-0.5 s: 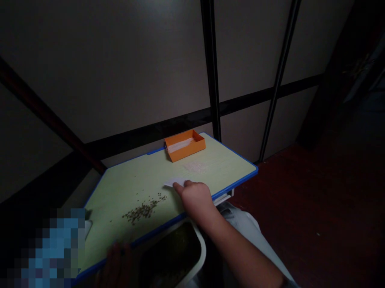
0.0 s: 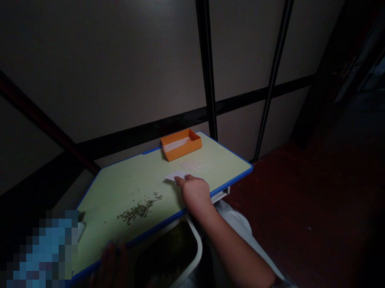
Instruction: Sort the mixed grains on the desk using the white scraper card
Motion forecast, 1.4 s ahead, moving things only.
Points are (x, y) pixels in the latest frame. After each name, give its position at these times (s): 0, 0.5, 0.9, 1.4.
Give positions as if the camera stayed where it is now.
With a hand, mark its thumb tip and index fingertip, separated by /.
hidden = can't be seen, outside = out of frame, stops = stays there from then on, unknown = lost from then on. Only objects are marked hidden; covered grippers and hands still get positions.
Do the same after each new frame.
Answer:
white scraper card: (176, 176) (179, 169) (167, 185) (178, 186)
right hand: (182, 185)/(177, 180) (190, 178)/(182, 169) (180, 193)/(169, 184) (179, 188)/(177, 183)

